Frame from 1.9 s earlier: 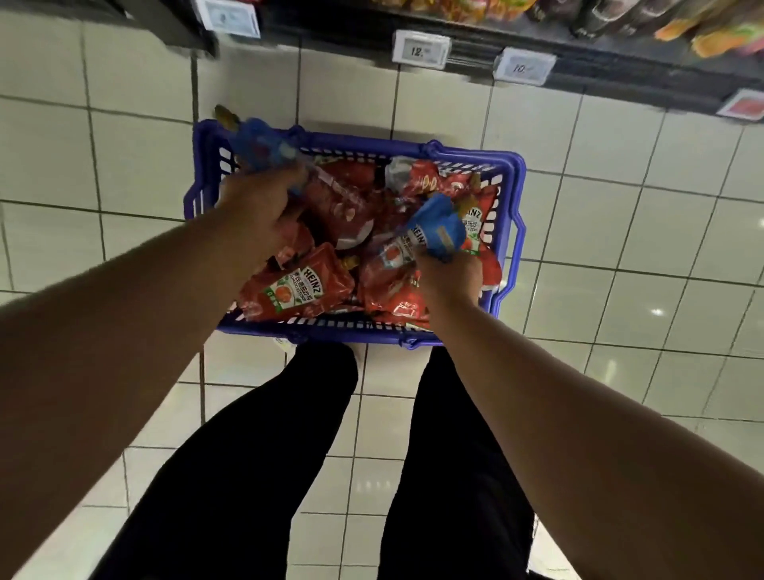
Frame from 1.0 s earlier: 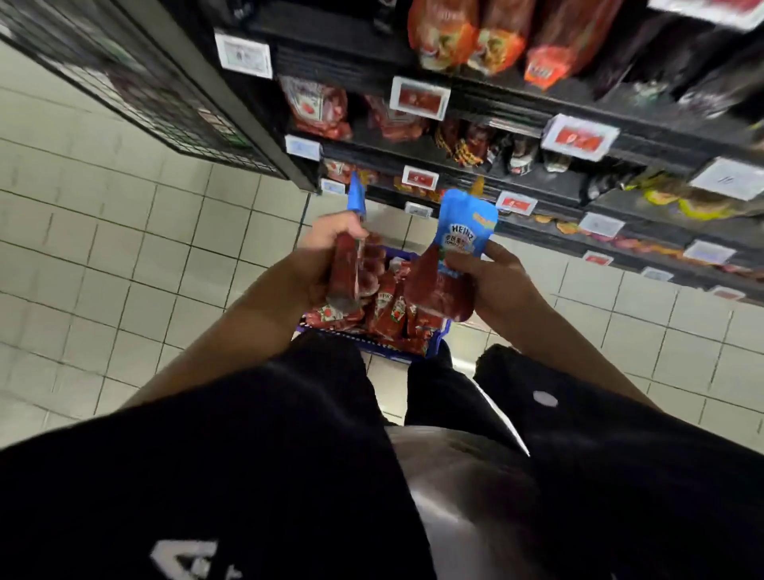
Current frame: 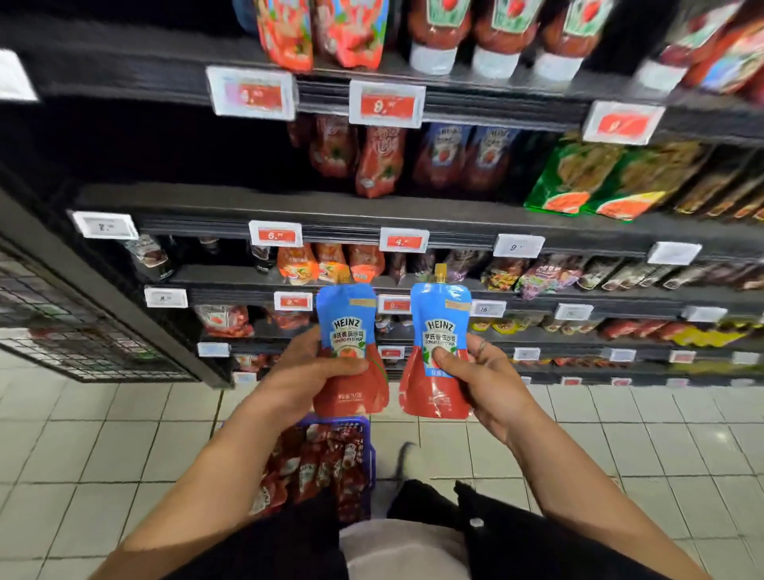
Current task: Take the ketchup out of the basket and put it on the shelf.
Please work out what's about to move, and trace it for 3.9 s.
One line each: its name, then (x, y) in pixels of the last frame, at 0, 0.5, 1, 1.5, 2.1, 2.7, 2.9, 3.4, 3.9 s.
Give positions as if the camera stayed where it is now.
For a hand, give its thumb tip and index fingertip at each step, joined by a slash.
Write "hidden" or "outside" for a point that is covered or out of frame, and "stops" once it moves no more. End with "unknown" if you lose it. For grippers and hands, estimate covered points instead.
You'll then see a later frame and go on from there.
blue and red Heinz ketchup pouch: (349, 349) (436, 230) (466, 177) (452, 179) (449, 178) (449, 176) (449, 174) (448, 164) (448, 164)
blue and red Heinz ketchup pouch: (438, 349) (513, 244) (516, 185) (507, 182) (493, 182) (490, 181) (492, 179) stops
left hand: (370, 372)/(363, 339) (448, 253)/(433, 222) (468, 179)/(443, 190) (451, 210)/(433, 194) (445, 202)/(420, 194) (445, 195)/(417, 190) (446, 197)/(414, 182) (370, 258)/(372, 249) (212, 472)/(213, 472)
right hand: (436, 355)/(428, 338) (507, 250)/(501, 241) (511, 178)/(518, 203) (509, 196)/(512, 191) (498, 204)/(506, 183) (506, 203)/(503, 187) (508, 201)/(508, 183) (479, 262)/(478, 246) (340, 434)/(344, 430)

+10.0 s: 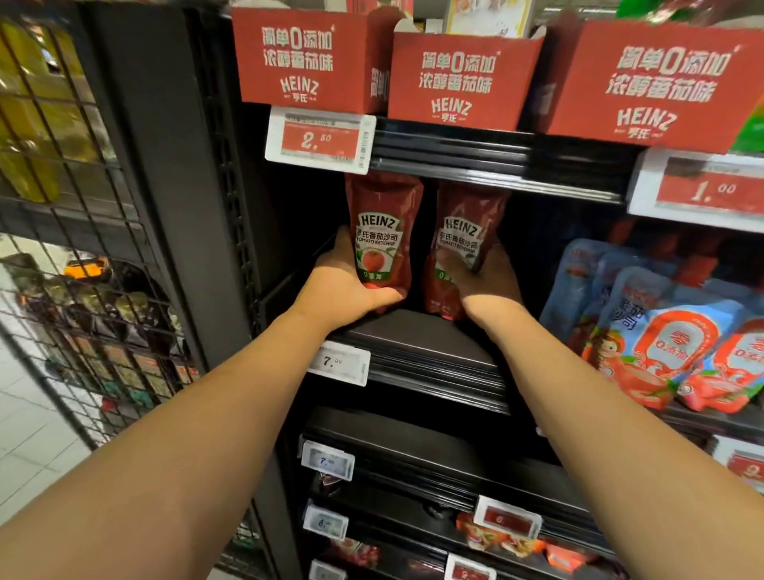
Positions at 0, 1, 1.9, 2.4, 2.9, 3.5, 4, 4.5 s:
red Heinz ketchup pouch: (381, 239) (390, 205) (400, 189) (392, 175) (397, 178) (395, 185) (400, 202) (400, 202)
red Heinz ketchup pouch: (461, 249) (464, 228) (448, 196) (445, 186) (436, 182) (435, 187) (434, 205) (434, 205)
left hand: (404, 292)/(368, 236) (398, 249)/(378, 180) (412, 219)/(392, 173) (409, 220)/(393, 177) (412, 226)/(411, 185) (392, 219)/(388, 203) (355, 268)/(355, 254) (330, 320)/(340, 302)
right hand: (438, 252)/(454, 239) (460, 246)/(484, 226) (443, 207)/(468, 193) (445, 200)/(458, 189) (433, 222)/(449, 197) (435, 220)/(437, 205) (457, 266)/(462, 258) (490, 355)/(491, 331)

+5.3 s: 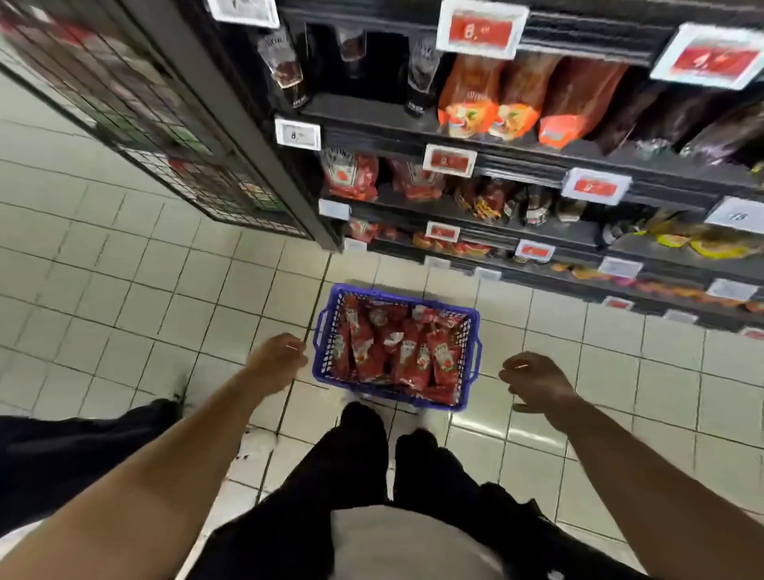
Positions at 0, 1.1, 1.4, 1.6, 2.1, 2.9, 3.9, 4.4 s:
red Heinz ketchup pouch: (361, 338) (357, 324) (360, 322) (366, 327) (369, 328) (285, 111) outside outside
red Heinz ketchup pouch: (443, 355) (440, 354) (436, 355) (438, 360) (433, 335) (490, 114) hidden hidden
left hand: (308, 366)/(305, 358) (372, 328)/(353, 330) (372, 317)/(362, 329) (379, 324)/(369, 333) (380, 345)/(378, 330) (285, 68)/(294, 57) unknown
right hand: (502, 378)/(504, 373) (427, 363)/(448, 353) (423, 363)/(438, 360) (427, 360)/(440, 358) (416, 338)/(418, 331) (471, 43)/(452, 73) unknown

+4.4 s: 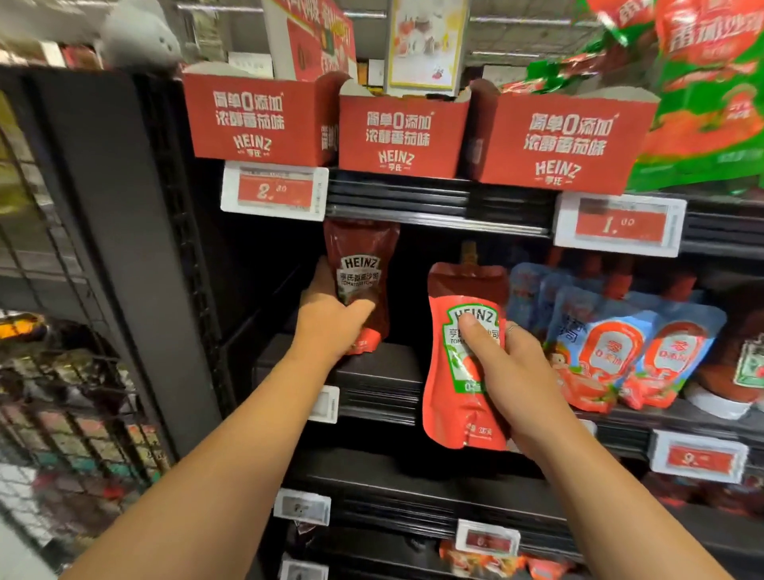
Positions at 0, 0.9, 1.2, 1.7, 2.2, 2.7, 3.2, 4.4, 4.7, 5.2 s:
red Heinz ketchup pouch: (359, 285) (374, 266) (389, 256) (354, 249) (350, 249) (351, 246) (366, 243) (382, 231) (391, 227) (415, 225)
red Heinz ketchup pouch: (467, 354) (423, 274) (440, 267) (433, 245) (435, 231) (435, 222) (444, 221) (430, 230) stops
left hand: (373, 298)/(352, 273) (378, 313)/(355, 268) (395, 301)/(363, 256) (376, 278)/(356, 250) (372, 277)/(350, 243) (378, 279)/(354, 242) (379, 282)/(354, 243) (365, 279)/(353, 257) (363, 281)/(356, 268) (384, 253)/(364, 230)
right hand: (464, 315)/(454, 336) (417, 274)/(441, 252) (436, 266)/(460, 245) (404, 268)/(451, 241) (418, 247)/(464, 228) (428, 245)/(457, 233) (423, 243)/(470, 231) (381, 230)/(429, 198) (399, 239)/(442, 208) (411, 232)/(459, 219)

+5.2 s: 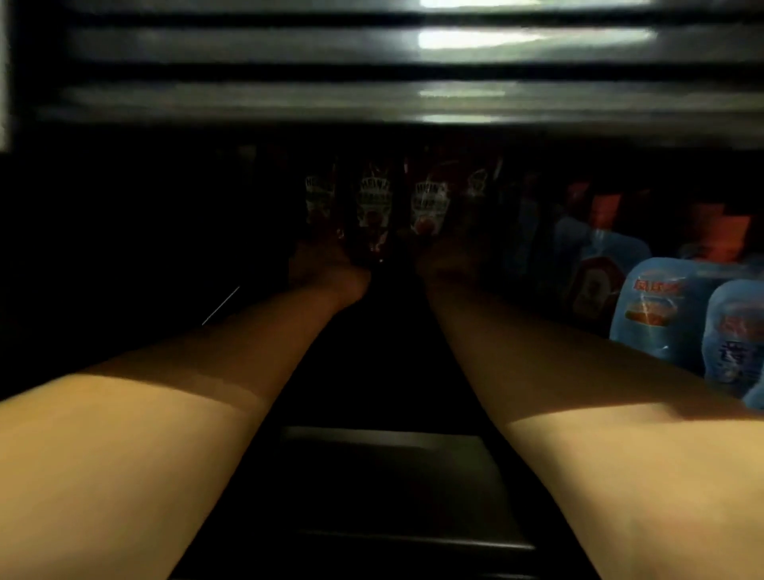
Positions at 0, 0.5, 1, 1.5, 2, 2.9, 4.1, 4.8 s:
red Heinz ketchup pouch: (430, 203) (419, 208) (432, 206) (419, 227) (419, 227) hidden hidden hidden
left hand: (371, 259)/(339, 228) (385, 274)/(370, 234) (387, 277)/(373, 233) (331, 257)/(317, 248) (271, 363)/(275, 347) unknown
right hand: (407, 225)/(473, 202) (423, 232)/(435, 225) (419, 236)/(482, 213) (423, 255)/(478, 229) (477, 350)/(483, 348) outside outside outside

